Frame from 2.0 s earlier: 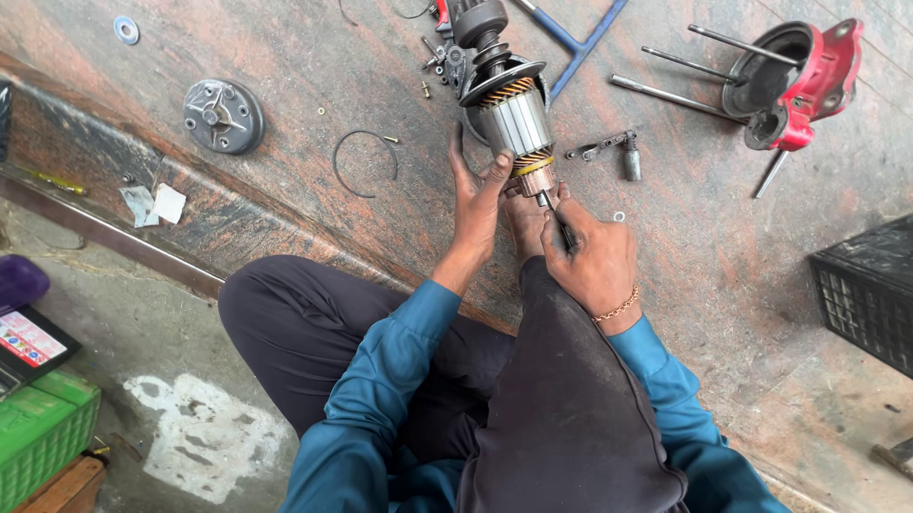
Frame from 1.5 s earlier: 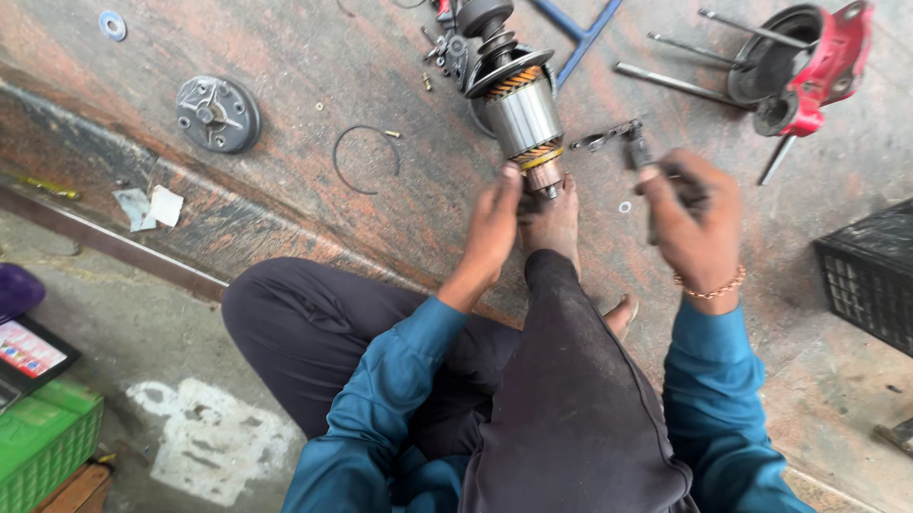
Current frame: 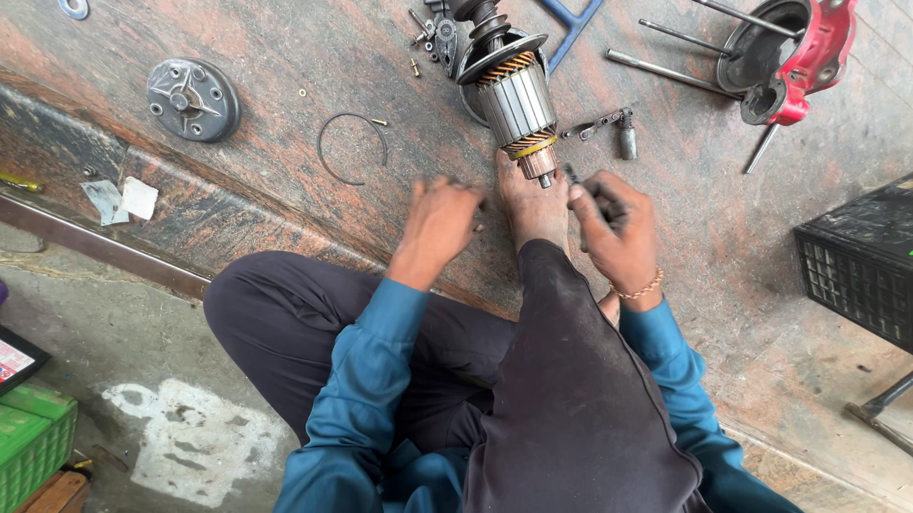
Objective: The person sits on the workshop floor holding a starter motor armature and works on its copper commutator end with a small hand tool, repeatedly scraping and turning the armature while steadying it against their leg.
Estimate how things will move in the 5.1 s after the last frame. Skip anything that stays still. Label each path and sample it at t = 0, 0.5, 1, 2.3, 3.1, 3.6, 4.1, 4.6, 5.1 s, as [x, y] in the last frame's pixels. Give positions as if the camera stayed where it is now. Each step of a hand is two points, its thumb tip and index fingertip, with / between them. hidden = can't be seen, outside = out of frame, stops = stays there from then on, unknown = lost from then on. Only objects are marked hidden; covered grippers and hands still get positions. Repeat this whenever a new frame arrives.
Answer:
small dark scraping blade: [578, 187] [563, 201] [554, 185] [562, 189] [563, 193] [566, 211] [566, 198] stops
left hand: [478, 215]/[485, 201] [508, 143]/[480, 135] [507, 139]/[485, 133] [500, 142]/[519, 142] [504, 142]/[522, 141] [496, 136]/[522, 134] [486, 136]/[520, 127] [489, 136]/[525, 125] [490, 135]/[531, 127]
right hand: [575, 193]/[578, 207] [551, 201]/[559, 196] [545, 188]/[553, 184] [548, 186]/[555, 183] [550, 189]/[555, 180] [548, 206]/[553, 194] [551, 197]/[562, 203] [549, 192]/[554, 178] [549, 193]/[552, 176]

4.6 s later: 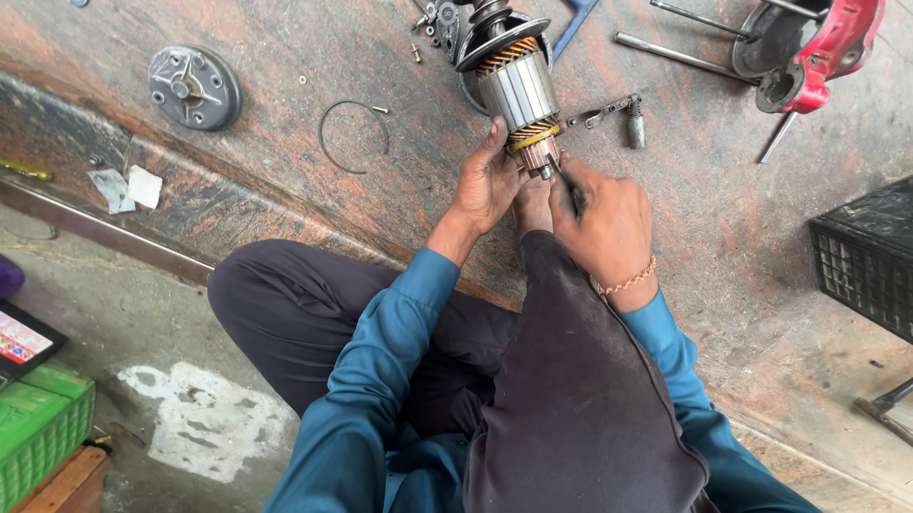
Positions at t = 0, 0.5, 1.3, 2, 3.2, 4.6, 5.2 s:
starter motor armature with copper windings: [515, 87] [515, 87] [516, 86] [514, 86] [511, 87] [520, 53] [516, 42]
small dark scraping blade: [565, 181] [566, 188] [561, 190] [539, 206] [562, 178] [570, 123] [563, 112]
left hand: [493, 123]/[531, 112] [494, 122]/[537, 113] [493, 124]/[536, 116] [489, 121]/[531, 115] [489, 123]/[525, 114] [493, 70]/[556, 63] [500, 40]/[560, 44]
right hand: [553, 182]/[558, 167] [553, 183]/[557, 165] [548, 186]/[556, 163] [532, 208]/[533, 191] [563, 194]/[557, 207] [565, 141]/[576, 125] [549, 119]/[565, 116]

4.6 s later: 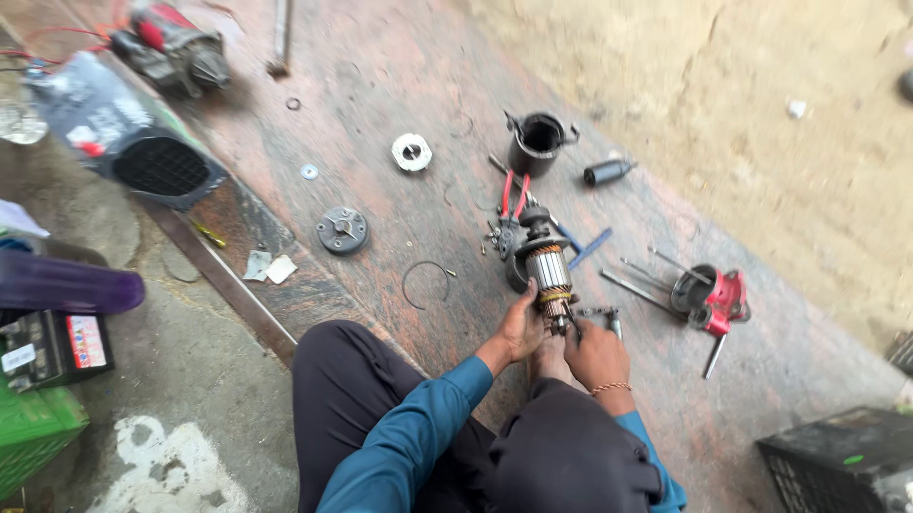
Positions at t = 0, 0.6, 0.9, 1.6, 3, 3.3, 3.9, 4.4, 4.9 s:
small dark scraping blade: [572, 322] [569, 311] [571, 310] [571, 319] [563, 317] [563, 314] [585, 319] [575, 339] [564, 341]
left hand: [528, 276]/[566, 284] [537, 259]/[570, 272] [544, 260]/[568, 276] [545, 266]/[567, 280] [540, 268]/[558, 285] [539, 269]/[551, 283] [477, 417]/[481, 406] [471, 446]/[471, 443] [464, 463]/[470, 455]
right hand: [569, 332]/[576, 326] [560, 311]/[570, 315] [559, 312]/[572, 319] [563, 326]/[574, 328] [552, 327]/[567, 333] [544, 330]/[567, 334] [545, 330]/[552, 337] [552, 338]/[541, 344] [554, 341]/[537, 346]

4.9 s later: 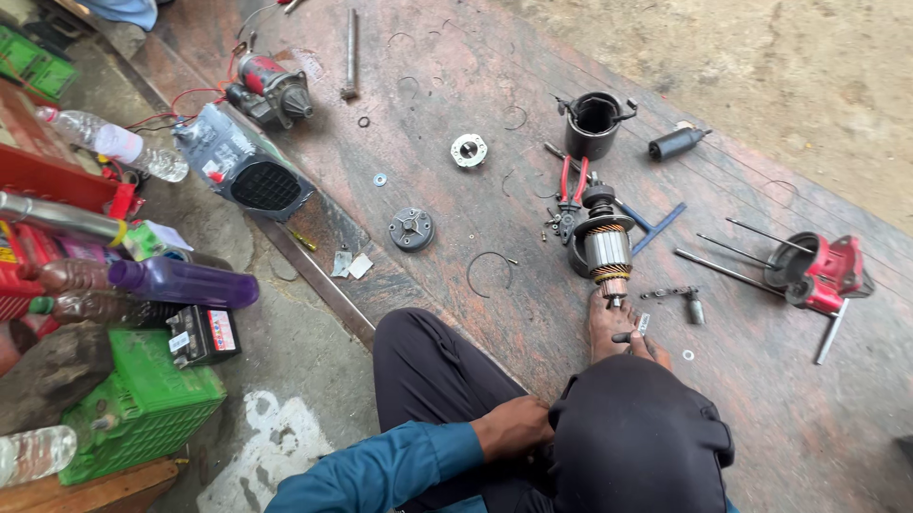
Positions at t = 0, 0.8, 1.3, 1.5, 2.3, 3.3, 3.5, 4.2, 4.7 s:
small dark scraping blade: [642, 325] [644, 344] [630, 335] [630, 335] [627, 326] stops
left hand: [541, 447]/[546, 440] [562, 402]/[570, 389] [592, 276]/[606, 303] [595, 283]/[604, 306] [601, 288]/[608, 310] [597, 287]/[613, 307] [595, 289]/[611, 308] [594, 288]/[626, 302] [595, 288]/[623, 301]
right hand: [630, 325]/[612, 331] [644, 352]/[643, 346] [631, 344]/[640, 350] [624, 345]/[639, 346] [621, 337]/[634, 333] [628, 341]/[641, 350] [630, 340]/[643, 349] [630, 343]/[643, 348] [626, 337]/[637, 336]

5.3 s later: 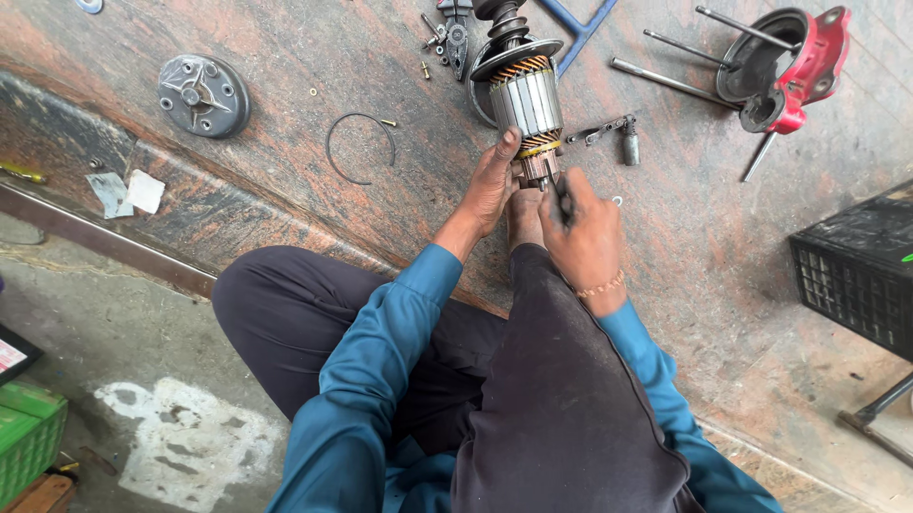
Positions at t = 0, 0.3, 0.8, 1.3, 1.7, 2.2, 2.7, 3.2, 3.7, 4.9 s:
right hand: [546, 195]/[561, 193] [549, 199]/[560, 189] [548, 196]/[560, 194] [544, 189]/[557, 191] [545, 190]/[557, 191] [548, 202]/[554, 182] [551, 201]/[561, 195] [550, 205]/[557, 184] [552, 200]/[558, 182] [541, 189]/[555, 162]

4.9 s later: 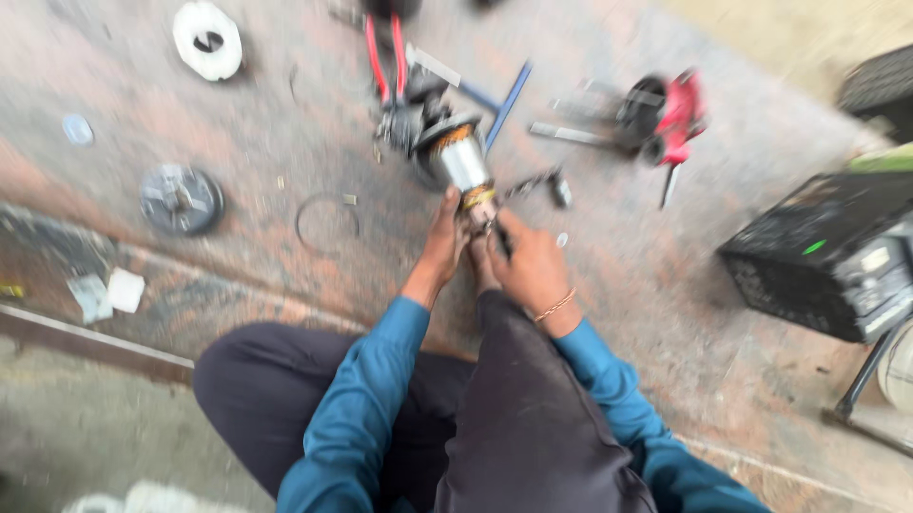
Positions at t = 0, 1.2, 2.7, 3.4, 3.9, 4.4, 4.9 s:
starter motor armature with copper windings: [461, 160] [467, 140] [466, 160] stops
small dark scraping blade: [501, 235] [520, 189] [514, 223] [515, 238] [509, 229] stops
left hand: [449, 189]/[481, 187] [473, 150]/[491, 164] [473, 177]/[480, 195] [466, 177]/[496, 189] stops
right hand: [490, 241]/[498, 217] [514, 193]/[517, 198] [518, 226]/[506, 246] [505, 237]/[517, 248] [500, 233]/[507, 229] [499, 232]/[504, 222] [501, 226]/[509, 228]

